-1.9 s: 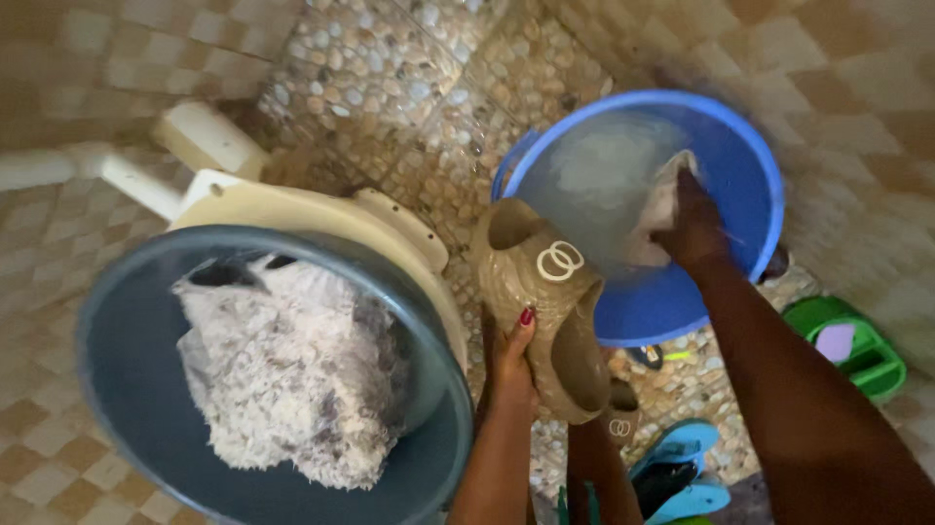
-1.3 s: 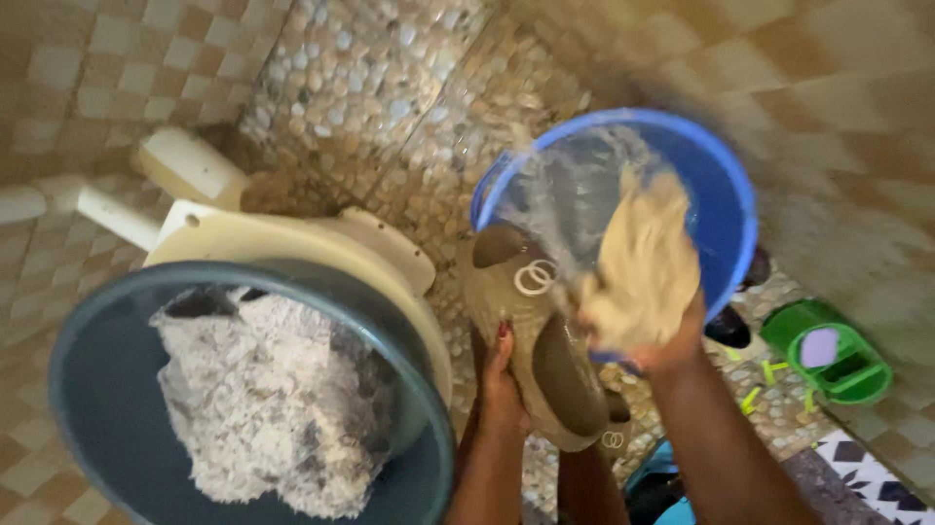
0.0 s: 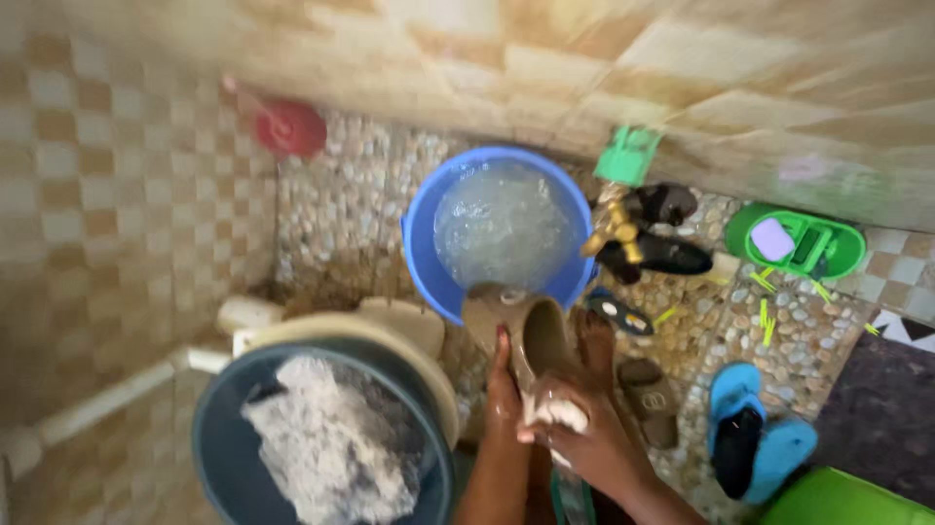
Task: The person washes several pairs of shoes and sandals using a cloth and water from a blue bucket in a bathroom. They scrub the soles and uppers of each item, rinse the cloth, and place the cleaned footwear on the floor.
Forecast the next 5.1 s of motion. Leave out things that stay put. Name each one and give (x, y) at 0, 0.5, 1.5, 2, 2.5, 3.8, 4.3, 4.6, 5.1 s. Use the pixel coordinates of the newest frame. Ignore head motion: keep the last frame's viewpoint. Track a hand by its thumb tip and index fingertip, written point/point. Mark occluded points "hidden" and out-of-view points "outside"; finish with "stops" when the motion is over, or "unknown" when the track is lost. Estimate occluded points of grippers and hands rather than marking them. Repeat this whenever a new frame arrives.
beige washing cloth: (555, 416) (577, 443) (665, 451) (658, 435) (616, 340) (648, 453) (622, 486) (581, 332) (539, 234)
brown slide sandal with white rings: (523, 338) (540, 335) (605, 353) (623, 407) (629, 422) (629, 422) (629, 422) hidden hidden
black ballet flat with bow: (665, 257) (665, 257) (665, 257) (665, 257) (665, 257) (714, 386) (606, 402) (472, 345) (377, 358)
left hand: (504, 337)/(550, 322) (564, 333)/(608, 345) (680, 426)/(669, 390) (597, 368)/(594, 359) (577, 342)/(576, 331) (617, 344)/(636, 343) (505, 351)/(547, 309) (418, 345)/(429, 302) (341, 383)/(379, 328)
right hand: (523, 426)/(534, 417) (553, 447)/(568, 436) (684, 433)/(679, 428) (655, 423)/(655, 425) (609, 347)/(624, 338) (640, 457)/(655, 434) (621, 488)/(638, 449) (607, 290)/(575, 302) (534, 216)/(524, 225)

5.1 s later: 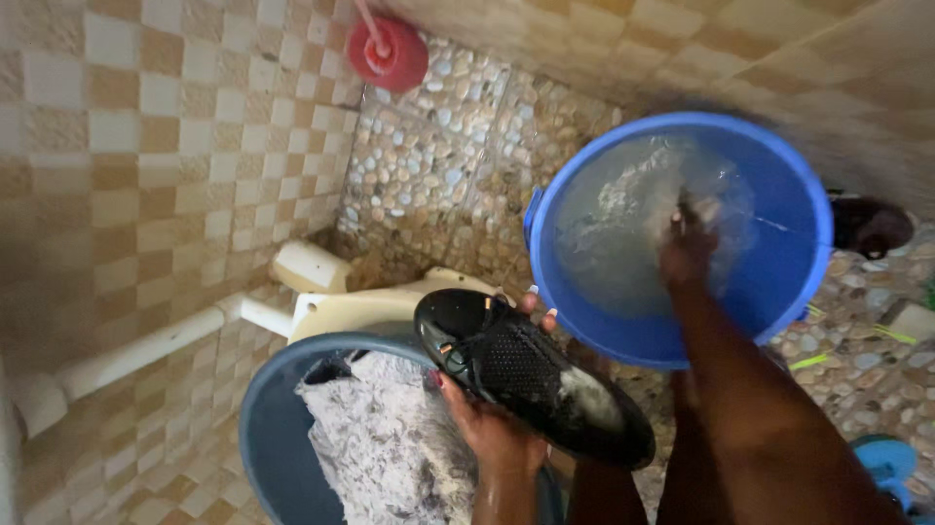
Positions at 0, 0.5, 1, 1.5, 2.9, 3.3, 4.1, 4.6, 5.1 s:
beige washing cloth: (687, 222) (814, 423) hidden hidden hidden hidden hidden hidden hidden
black ballet flat with bow: (532, 376) outside hidden hidden hidden hidden hidden hidden hidden
left hand: (438, 375)/(499, 310) (429, 447)/(533, 366) unknown
right hand: (692, 198)/(665, 205) outside/(805, 317) unknown

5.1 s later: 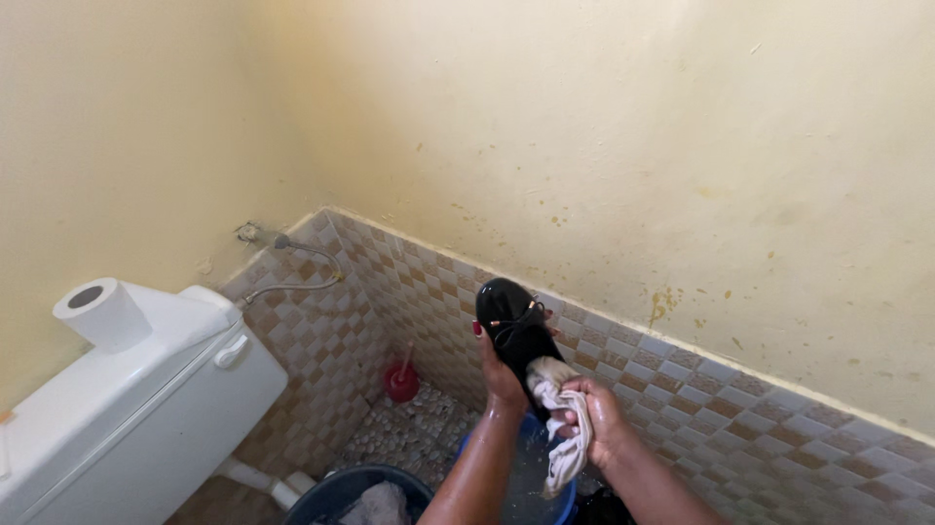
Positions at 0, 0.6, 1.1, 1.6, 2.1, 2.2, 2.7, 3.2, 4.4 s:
beige washing cloth: (562, 420) (554, 420) (682, 433) (731, 441) (660, 458) (651, 454) (665, 401) (602, 423) (637, 372)
black ballet flat with bow: (520, 341) (546, 348) (566, 360) (619, 358) (666, 360) (651, 374) (612, 382) (569, 360) (638, 321)
left hand: (481, 333)/(531, 315) (509, 326)/(564, 315) (494, 311)/(561, 288) (580, 315)/(639, 310) (687, 391)/(639, 305) (659, 369)/(636, 312) (581, 341)/(611, 342) (546, 316)/(561, 301) (625, 360)/(644, 364)
right hand: (569, 383)/(562, 391) (561, 440)/(547, 406) (702, 449)/(677, 402) (754, 445)/(719, 423) (681, 401)/(664, 404) (681, 397)/(661, 400) (684, 373)/(656, 371) (608, 454)/(612, 400) (655, 350)/(644, 330)

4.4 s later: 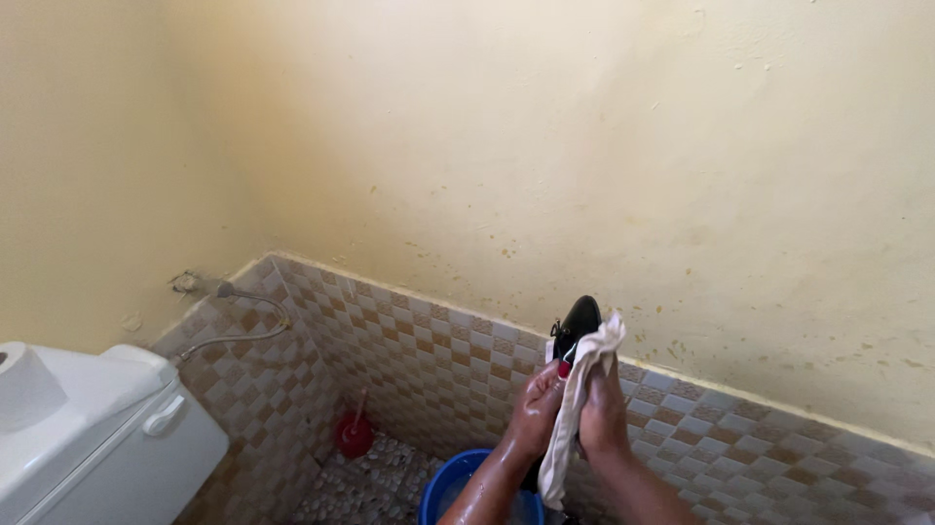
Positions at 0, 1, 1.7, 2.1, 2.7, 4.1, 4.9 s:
beige washing cloth: (581, 386) (565, 451) (599, 376) (629, 374) (629, 373) (545, 388) (577, 470)
black ballet flat with bow: (576, 338) (534, 375) (577, 369) (561, 416) (566, 449) (540, 413) (481, 374)
left hand: (568, 375)/(585, 378) (506, 355)/(520, 340) (574, 395)/(598, 397) (619, 440)/(586, 429) (568, 419)/(581, 444) (524, 356)/(528, 347) (443, 350)/(449, 322)
right hand: (594, 364)/(584, 347) (573, 453)/(575, 423) (609, 353)/(599, 333) (643, 328)/(621, 328) (650, 323)/(626, 325) (550, 398)/(548, 394) (583, 431)/(564, 439)

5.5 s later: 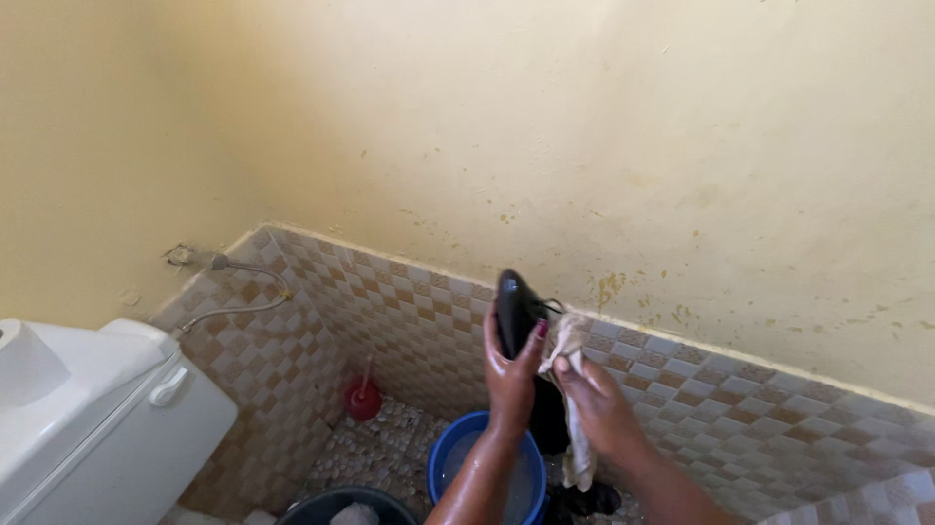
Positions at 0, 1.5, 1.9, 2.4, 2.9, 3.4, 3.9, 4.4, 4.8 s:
beige washing cloth: (571, 379) (550, 439) (543, 452) (715, 400) (579, 427) (506, 496) (516, 455) stops
black ballet flat with bow: (529, 357) (539, 380) (529, 376) (534, 391) (507, 403) (475, 473) (508, 451) (523, 433) (519, 424)
left hand: (528, 326)/(490, 301) (496, 343)/(557, 341) (464, 329)/(526, 326) (433, 326)/(486, 315) (435, 353)/(481, 344) (438, 438)/(465, 435) (481, 478)/(490, 470) (479, 480)/(484, 473) (475, 481)/(477, 478)
right hand: (571, 371)/(557, 366) (561, 422)/(540, 396) (578, 467)/(561, 450) (740, 380)/(730, 354) (600, 433)/(585, 405) (509, 522)/(502, 471) (508, 480)/(519, 440) (506, 472)/(515, 445) (506, 462)/(511, 450)

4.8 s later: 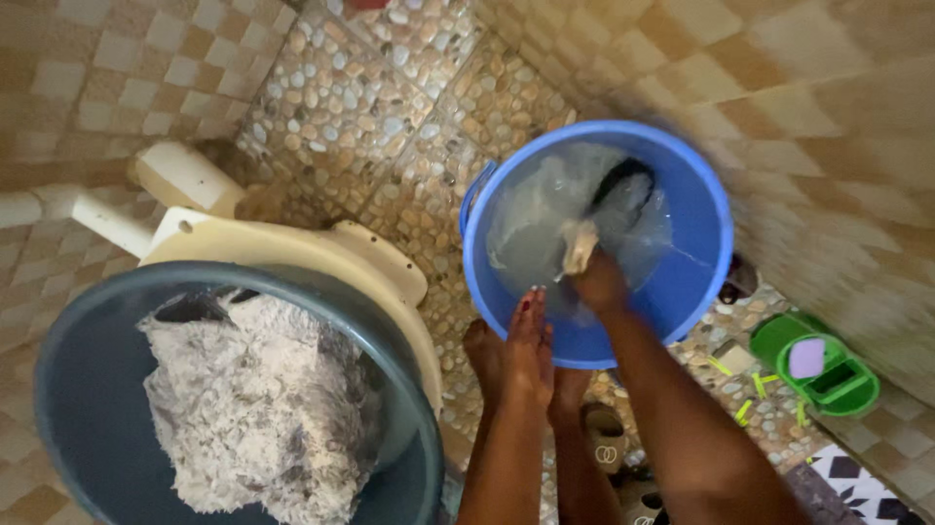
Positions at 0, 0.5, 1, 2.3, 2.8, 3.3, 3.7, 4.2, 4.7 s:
beige washing cloth: (579, 248) (619, 462) outside hidden hidden hidden hidden outside outside
black ballet flat with bow: (612, 209) (639, 343) hidden (766, 413) (786, 435) outside outside (884, 524) (788, 491)
left hand: (523, 317)/(523, 303) (573, 346)/(675, 343) unknown
right hand: (566, 267)/(579, 246) (662, 506)/(664, 467) outside/(919, 414) unknown

